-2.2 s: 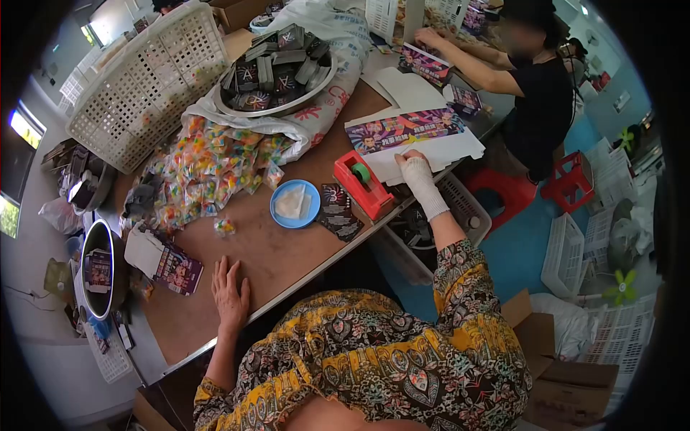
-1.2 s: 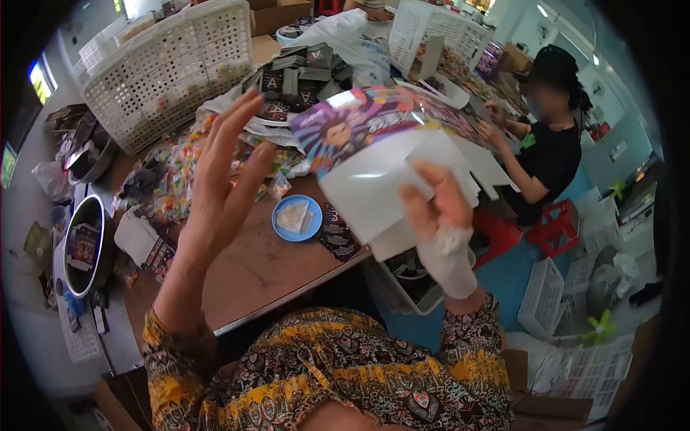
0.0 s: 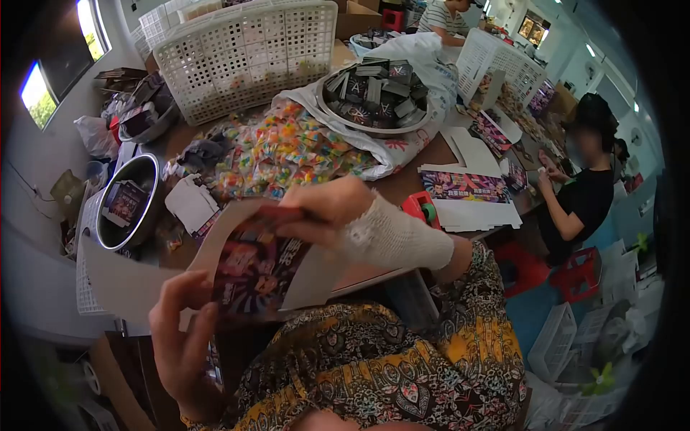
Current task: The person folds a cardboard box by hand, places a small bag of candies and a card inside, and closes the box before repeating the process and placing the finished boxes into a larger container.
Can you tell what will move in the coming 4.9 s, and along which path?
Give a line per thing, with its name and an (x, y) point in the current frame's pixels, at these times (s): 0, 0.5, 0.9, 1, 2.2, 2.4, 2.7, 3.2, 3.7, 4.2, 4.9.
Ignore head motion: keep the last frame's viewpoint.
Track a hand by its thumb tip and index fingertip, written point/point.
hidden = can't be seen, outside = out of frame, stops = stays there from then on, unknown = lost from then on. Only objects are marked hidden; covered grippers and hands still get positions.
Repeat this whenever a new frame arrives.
large printed cardboard display box: (243, 267) (319, 227) (273, 279) (260, 286) (284, 245) (301, 249) (304, 262) (313, 275) (310, 272) (316, 266) (299, 281)
left hand: (200, 296)/(193, 270) (220, 213)/(231, 203) (240, 263)/(248, 259) (242, 263)/(248, 256) (241, 263)/(214, 240) (254, 258)/(238, 231) (256, 249)/(243, 230) (278, 258)/(264, 237) (207, 388)/(264, 380) (215, 398)/(248, 370) (238, 320)/(234, 301)
right hand: (285, 235)/(280, 217) (415, 114)/(402, 115) (286, 224)/(276, 211) (270, 247)/(257, 245) (318, 222)/(308, 197) (314, 211)/(314, 173) (315, 240)/(307, 196) (314, 251)/(292, 226) (301, 255)/(283, 225) (314, 233)/(306, 203) (340, 258)/(334, 235)

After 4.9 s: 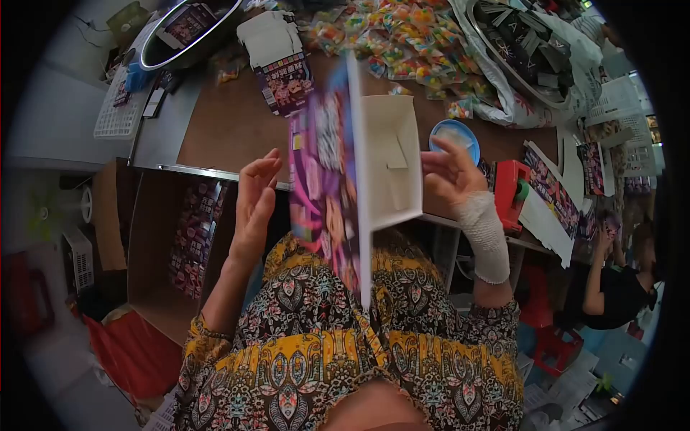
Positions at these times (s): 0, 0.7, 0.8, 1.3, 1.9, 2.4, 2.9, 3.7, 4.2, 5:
large printed cardboard display box: (356, 172) (321, 157) (329, 150) (162, 106) (175, 106) stops
stack of black playing cards: hidden hidden hidden hidden hidden hidden (533, 65) (378, 115) (373, 135) (377, 129)
left hand: (267, 189)/(272, 161) (276, 184)/(269, 160) (263, 174)/(265, 154) (121, 128)/(126, 120) (269, 116)/(250, 100) (283, 109)/(263, 109) (279, 103)/(264, 105) (363, 99)/(383, 106) (362, 122)/(379, 130) (384, 120)/(375, 114)
right hand: (430, 177)/(435, 146) (348, 145)/(347, 141) (342, 175)/(334, 170) (340, 103)/(332, 97) (336, 81)/(350, 77) (464, 147)/(470, 152) (521, 73)/(530, 65) (401, 132)/(401, 112) (396, 145)/(399, 140) (479, 90)/(477, 74)

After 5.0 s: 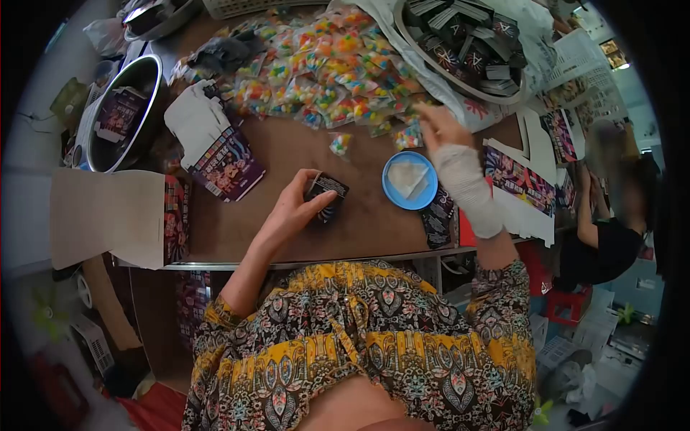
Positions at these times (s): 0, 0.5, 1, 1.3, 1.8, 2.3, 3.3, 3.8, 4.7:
stack of black playing cards: (326, 196) (340, 165) (358, 151) (364, 150) (352, 143) (352, 139) (348, 151) (346, 149) (341, 161)
small blue dish with white pad: (410, 180) (410, 180) (411, 176) (430, 161) stops
small bag of colorful candies: (341, 144) (321, 86) hidden hidden hidden hidden hidden hidden hidden
left hand: (329, 188)/(321, 178) (349, 169)/(345, 142) (368, 156)/(371, 136) (370, 162)/(370, 133) (343, 158)/(352, 124) (343, 175)/(339, 129) (350, 212)/(356, 199) (347, 199)/(354, 188) (228, 191)/(204, 183)
right hand: (422, 123)/(417, 106) (325, 91)/(312, 82) (389, 180)/(390, 162) (402, 172)/(401, 158) (355, 151)/(356, 122) (348, 153)/(359, 126) (354, 158)/(361, 136) (355, 157)/(358, 131) (347, 162)/(358, 133)

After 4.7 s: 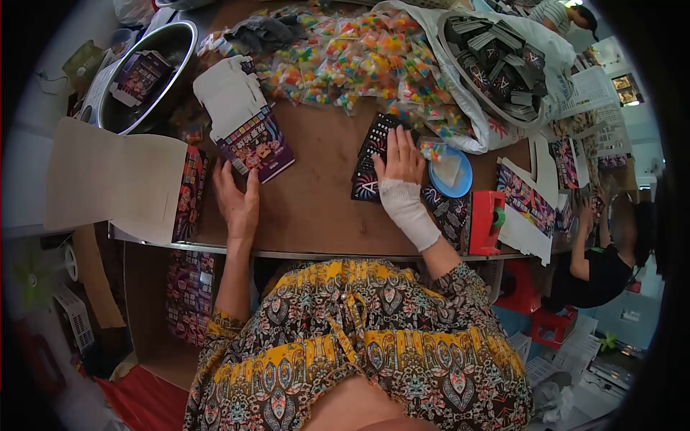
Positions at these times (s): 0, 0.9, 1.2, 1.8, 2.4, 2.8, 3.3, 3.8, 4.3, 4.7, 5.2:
small purple printed box: (254, 143) (244, 176) (300, 170) (301, 177) (316, 216) (313, 229) (334, 217) (334, 247) (335, 253) (336, 252) (327, 245)
left hand: (253, 171)/(227, 160) (222, 190)/(222, 185) (272, 180)/(271, 173) (281, 188)/(281, 177) (294, 216)/(292, 207) (300, 228)/(293, 207) (319, 224)/(325, 216) (309, 229)/(312, 228) (308, 233)/(308, 231) (318, 228)/(317, 227) (310, 231)/(308, 228)
right hand: (375, 160)/(391, 134) (449, 142)/(453, 134) (434, 157)/(436, 146) (453, 158)/(462, 149) (326, 190)/(319, 173) (300, 197)/(286, 174) (351, 219)/(360, 180) (350, 227)/(350, 221) (353, 229)/(347, 220) (352, 223)/(349, 221) (349, 67)/(355, 51)

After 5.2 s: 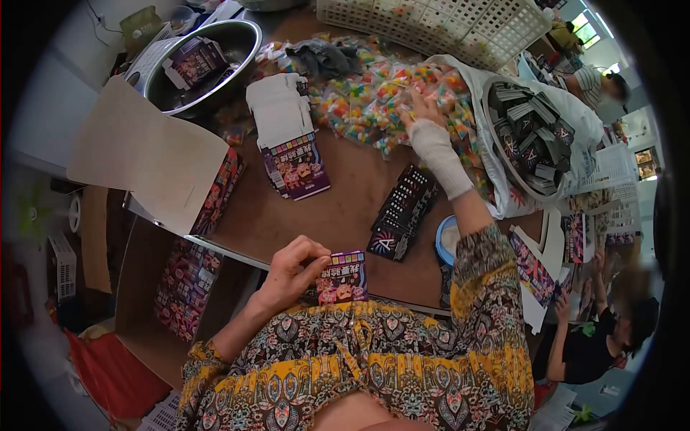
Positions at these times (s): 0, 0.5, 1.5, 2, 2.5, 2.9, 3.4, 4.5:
small purple printed box: (341, 277) (335, 275) (362, 247) (357, 245) (354, 241) (351, 243) (347, 244) (301, 235)
black playing cards with an ace on top: hidden hidden (387, 248) (385, 269) (382, 266) (381, 266) (383, 271) (343, 176)
left hand: (327, 261)/(326, 257) (316, 258)/(319, 256) (347, 254)/(369, 263) (341, 251)/(366, 254) (338, 248)/(363, 251) unknown
right hand: (396, 114)/(404, 100) (351, 219)/(348, 200) (392, 265)/(395, 244) (392, 262)/(396, 244) (388, 256)/(397, 241) (383, 259)/(393, 249) (388, 275)/(390, 271) (348, 185)/(353, 169)

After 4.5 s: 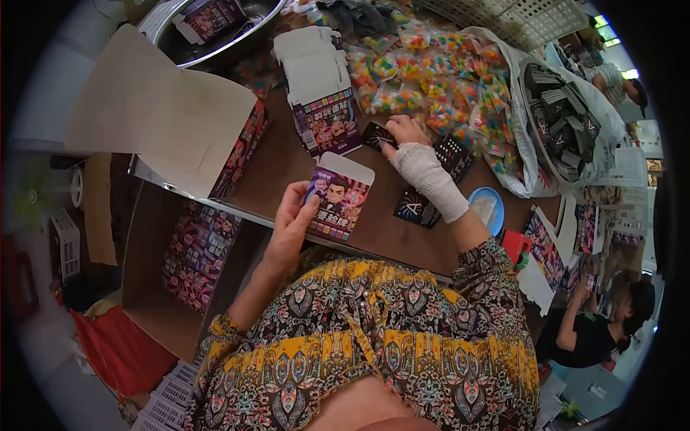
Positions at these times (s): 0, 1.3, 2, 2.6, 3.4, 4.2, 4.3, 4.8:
small purple printed box: (337, 198) (380, 239) (367, 239) (365, 241) (368, 241) (374, 248) (373, 249) (296, 202)
black playing cards with an ace on top: (377, 137) (390, 194) hidden hidden hidden hidden hidden hidden
left hand: (313, 197)/(316, 184) (368, 228)/(373, 207) (354, 229)/(359, 208) (346, 228)/(355, 220) (350, 224)/(355, 224) (367, 229)/(366, 227) (365, 232)/(364, 229) (295, 176)/(290, 167)
right hand: (383, 147)/(389, 131) (398, 196)/(398, 181) (376, 221)/(383, 218) (383, 227)/(383, 218) (387, 229)/(388, 220) (397, 229)/(393, 226) (398, 232)/(394, 230) (355, 139)/(368, 126)

